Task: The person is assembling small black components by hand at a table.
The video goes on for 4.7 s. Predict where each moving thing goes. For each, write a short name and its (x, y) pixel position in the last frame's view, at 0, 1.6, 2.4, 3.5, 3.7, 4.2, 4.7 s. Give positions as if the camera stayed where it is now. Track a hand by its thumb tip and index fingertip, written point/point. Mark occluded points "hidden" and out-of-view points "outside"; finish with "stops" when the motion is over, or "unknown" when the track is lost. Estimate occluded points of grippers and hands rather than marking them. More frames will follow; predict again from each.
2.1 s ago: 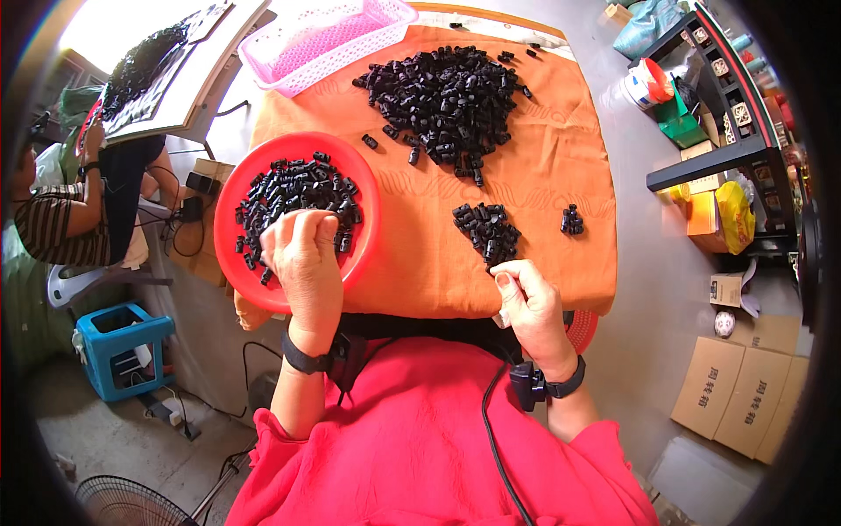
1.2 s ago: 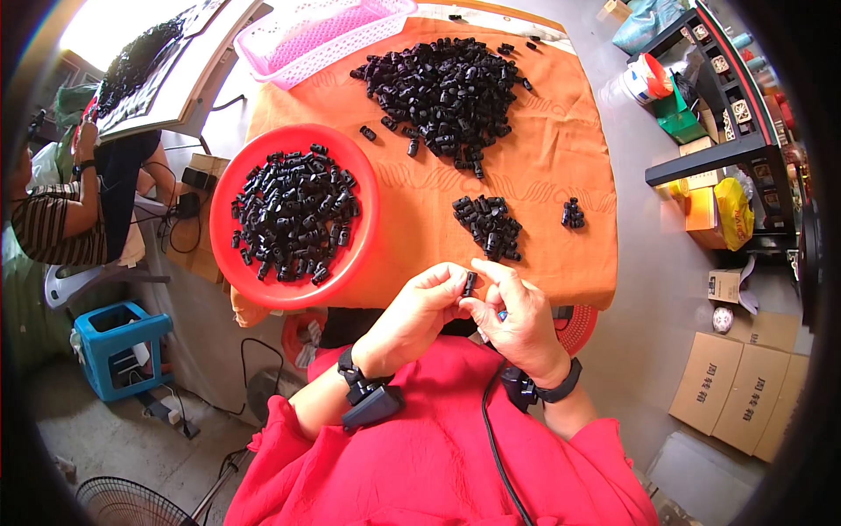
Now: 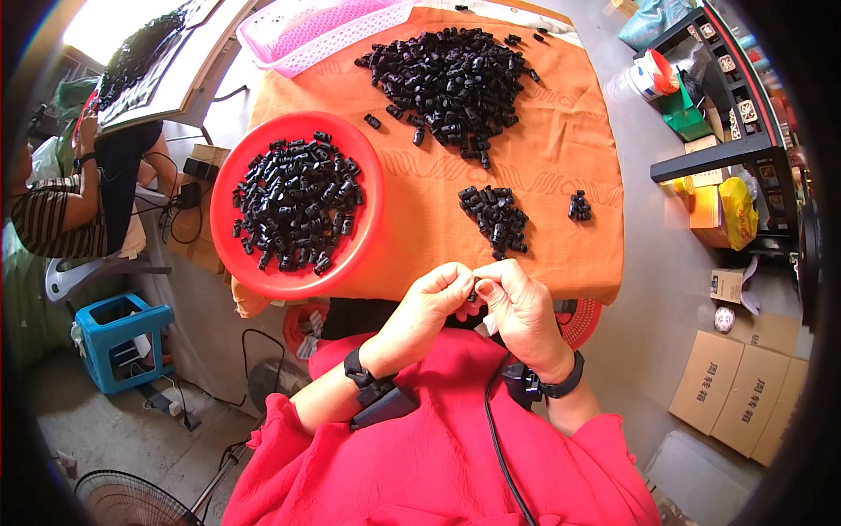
small metal trimming blade: (489, 325) (476, 302) stops
right hand: (474, 288)/(479, 284) (486, 266)/(488, 257) (491, 264)/(493, 257) (492, 262)/(491, 259) (492, 264)/(489, 262) (491, 269)/(491, 261) (488, 271)/(488, 261)

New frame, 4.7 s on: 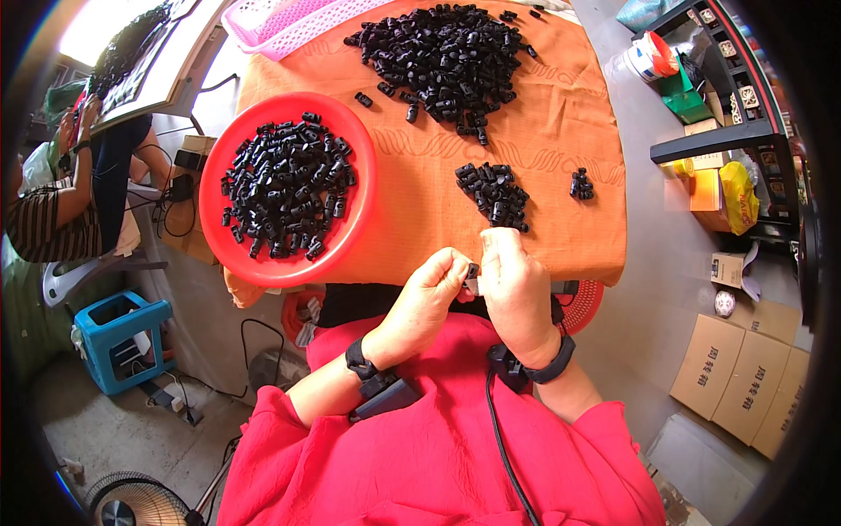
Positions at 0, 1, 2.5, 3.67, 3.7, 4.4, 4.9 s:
small metal trimming blade: (473, 287) (473, 284) (470, 280) (490, 310) stops
left hand: (465, 263)/(471, 275) (462, 264)/(469, 274) (458, 259)/(466, 271) (454, 249)/(471, 255) (455, 249)/(473, 256) (458, 254)/(474, 262) (464, 263)/(474, 274)
right hand: (488, 252)/(488, 241) (488, 253)/(488, 239) (484, 246)/(483, 236) (477, 274)/(485, 256) (476, 275)/(485, 257) (464, 285)/(469, 251) (479, 268)/(478, 266)

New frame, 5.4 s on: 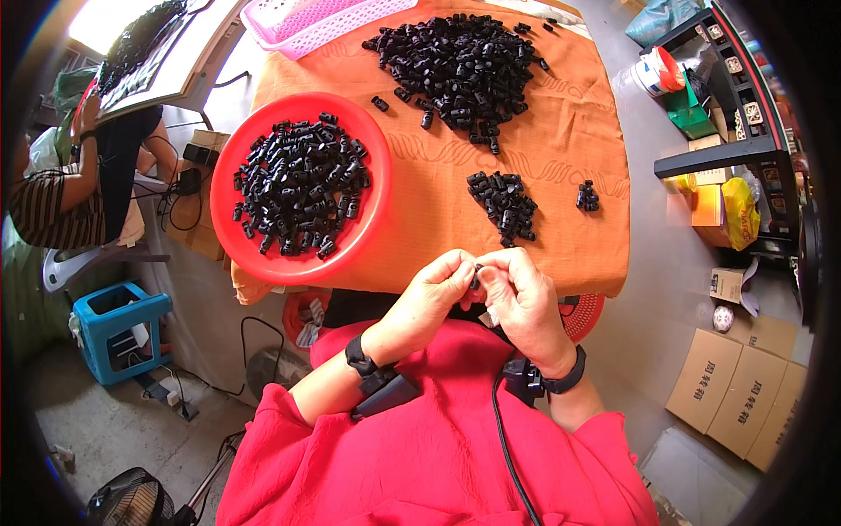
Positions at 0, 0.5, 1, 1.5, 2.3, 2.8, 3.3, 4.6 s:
small metal trimming blade: (493, 317) (490, 317) (488, 317) (491, 315) (500, 292) hidden hidden hidden
left hand: (473, 263)/(480, 283) (470, 266)/(478, 278) (471, 267)/(480, 280) (472, 269)/(476, 282) (473, 260)/(478, 277) (475, 211)/(478, 219) (457, 197)/(464, 180) (450, 214)/(439, 208)
right hand: (485, 272)/(484, 270) (484, 270)/(482, 273) (482, 271)/(483, 275) (482, 271)/(482, 273) (500, 250)/(493, 253) (544, 223)/(543, 208) (509, 194)/(504, 180) (549, 226)/(549, 205)

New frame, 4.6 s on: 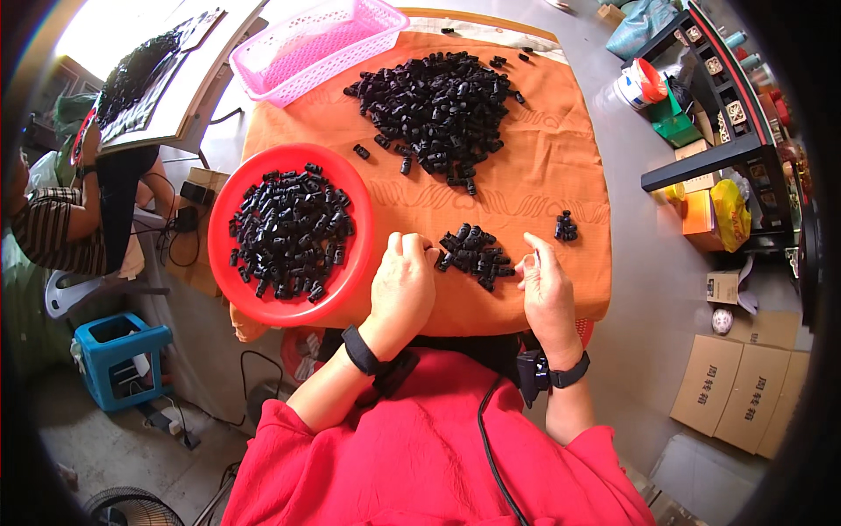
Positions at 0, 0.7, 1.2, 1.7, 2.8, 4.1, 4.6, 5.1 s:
left hand: (432, 254)/(421, 249) (444, 296)/(453, 299) (450, 299)/(458, 302) (449, 300)/(464, 296) (437, 292)/(455, 301) (453, 313)/(459, 318) (444, 299)/(454, 312) (445, 301)/(455, 313)
right hand: (527, 260)/(526, 239) (506, 257)/(505, 240) (480, 291)/(490, 278) (453, 322)/(450, 300) (465, 317)/(467, 292) (464, 308)/(465, 311) (459, 330)/(464, 294) (455, 329)/(460, 293)

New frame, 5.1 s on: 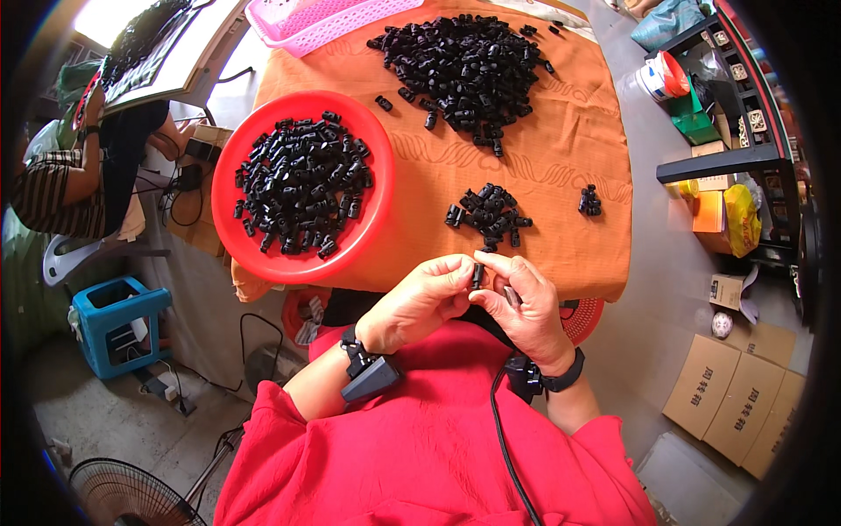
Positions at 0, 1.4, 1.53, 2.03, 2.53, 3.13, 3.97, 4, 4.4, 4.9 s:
small metal trimming blade: (513, 299) (477, 285) (477, 286) (476, 286) (474, 286) (490, 286) (491, 286) (489, 289) (469, 307) (494, 291)
right hand: (474, 296)/(483, 256) (495, 262)/(497, 239) (493, 263)/(497, 238) (490, 266)/(494, 242) (489, 264)/(495, 244) (501, 261)/(502, 245) (503, 262)/(506, 245) (501, 264)/(504, 247) (470, 282)/(480, 273) (491, 264)/(494, 264)

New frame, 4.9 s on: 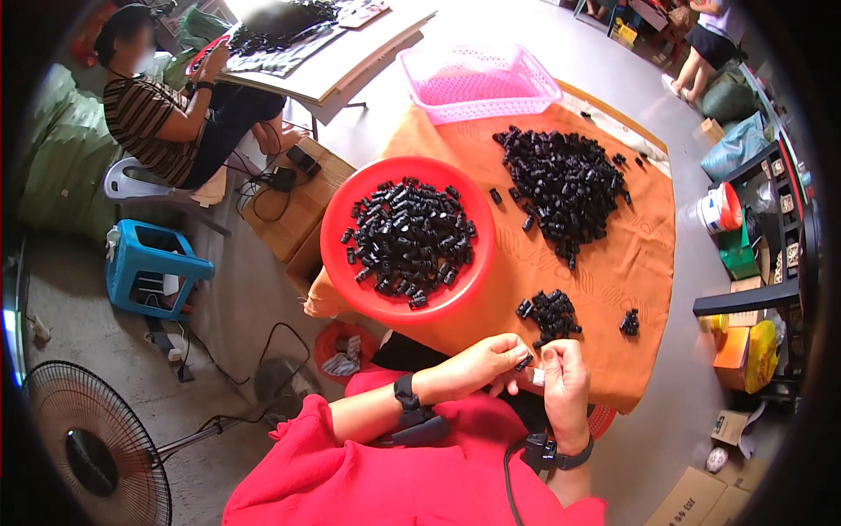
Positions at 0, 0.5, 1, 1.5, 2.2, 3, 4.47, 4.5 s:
small black plastic component: hidden hidden hidden (521, 316) (533, 354) (534, 357) (529, 363) (529, 362)
small metal trimming blade: (536, 376) (556, 370) (557, 371) (558, 373) (541, 395) (527, 392) (538, 394) (540, 393)
left hand: (526, 347)/(528, 363) (425, 237)/(422, 217) (519, 299)/(518, 280) (520, 324)/(519, 307) (528, 348)/(543, 342) (529, 350)/(538, 348) (529, 355)/(532, 366) (529, 353)/(533, 365)
right hand: (541, 354)/(543, 355) (569, 344)/(566, 347) (571, 347)/(567, 350) (572, 350)/(568, 351) (552, 367)/(549, 355) (528, 372)/(542, 360) (551, 361)/(545, 361) (552, 361)/(547, 360)

